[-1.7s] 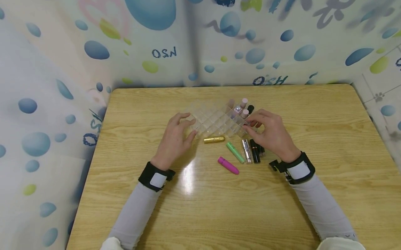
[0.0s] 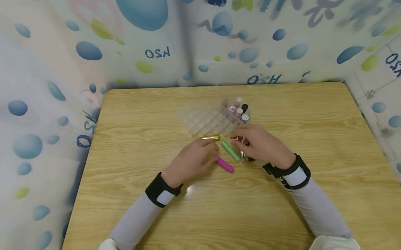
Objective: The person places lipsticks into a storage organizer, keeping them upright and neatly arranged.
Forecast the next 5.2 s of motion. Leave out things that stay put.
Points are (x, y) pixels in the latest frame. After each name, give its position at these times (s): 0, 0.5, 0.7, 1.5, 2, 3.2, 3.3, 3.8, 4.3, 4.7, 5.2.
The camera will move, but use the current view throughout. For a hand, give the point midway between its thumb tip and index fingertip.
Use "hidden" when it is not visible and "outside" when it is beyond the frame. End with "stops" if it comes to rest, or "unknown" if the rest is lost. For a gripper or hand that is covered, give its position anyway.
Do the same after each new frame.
magenta lipstick: (225, 165) (225, 166) (225, 165) (218, 155) (218, 150) (218, 151) (219, 150) (218, 149) (220, 145) (221, 141) (217, 133)
left hand: (215, 155) (219, 165) (217, 166) (214, 159) (212, 153) (215, 153) (215, 154) (215, 153) (207, 146) (186, 125) (186, 125)
right hand: (228, 142) (228, 143) (227, 144) (219, 155) (221, 153) (216, 151) (215, 151) (214, 149) (217, 144) (219, 140) (215, 132)

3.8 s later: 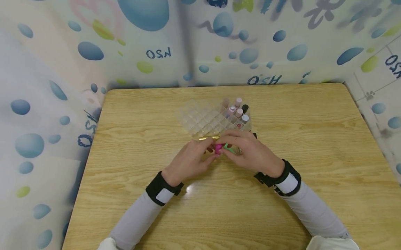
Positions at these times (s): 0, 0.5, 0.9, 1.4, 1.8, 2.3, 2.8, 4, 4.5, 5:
magenta lipstick: (218, 149) (221, 145) (221, 141) (218, 133) (218, 127) (216, 115) (215, 107) stops
left hand: (215, 153) (208, 146) (187, 125) stops
right hand: (214, 149) (218, 144) (219, 140) (216, 132) (216, 125) (214, 114) (212, 104) (211, 101) (210, 105) (210, 106)

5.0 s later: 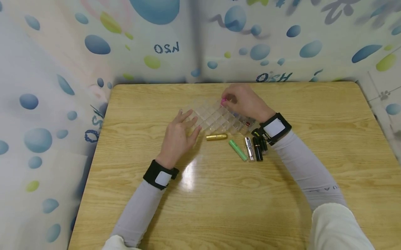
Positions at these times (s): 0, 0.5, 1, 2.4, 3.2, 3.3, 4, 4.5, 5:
gold lipstick: (217, 137) (217, 137) (217, 137) (219, 138) (216, 142) (217, 142) (227, 139) stops
left hand: (195, 122) (196, 123) (195, 123) (213, 143) (207, 145) (208, 145) (218, 143) (220, 145) (219, 147)
right hand: (219, 104) (220, 99) (221, 118) (228, 141) (228, 142) (228, 142) (226, 138) (224, 139) (222, 140)

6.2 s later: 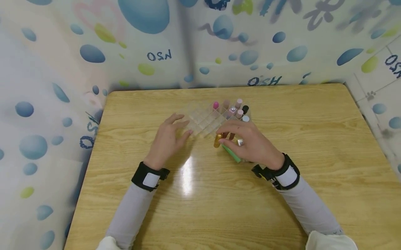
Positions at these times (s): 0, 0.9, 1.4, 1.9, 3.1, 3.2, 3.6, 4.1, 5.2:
gold lipstick: (217, 141) (221, 119) (221, 109) (220, 106) (221, 109) stops
right hand: (215, 139) (219, 116) (219, 105) (218, 102) (217, 108) (217, 108) (217, 108) (217, 107) (224, 131)

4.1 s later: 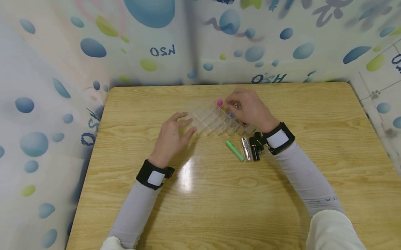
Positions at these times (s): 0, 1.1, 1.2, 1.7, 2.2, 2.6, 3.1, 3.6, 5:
green lipstick: (235, 151) (235, 151) (235, 151) (235, 150) (233, 150) (230, 150) (226, 149) stops
left hand: (191, 124) (192, 125) (193, 126) (209, 137) (214, 149) (213, 150) (215, 151) (217, 151) (218, 154)
right hand: (222, 105) (229, 129) (228, 134) (231, 151) (232, 154) (230, 152) (225, 152) (224, 151) (222, 147)

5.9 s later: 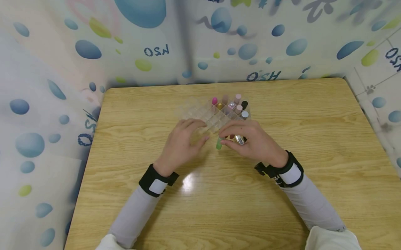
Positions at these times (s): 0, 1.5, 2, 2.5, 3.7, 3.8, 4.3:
green lipstick: (219, 143) (226, 118) (224, 111) (225, 107) (226, 110) stops
left hand: (204, 132) (186, 123) stops
right hand: (217, 142) (224, 114) (223, 105) (224, 101) (223, 106) stops

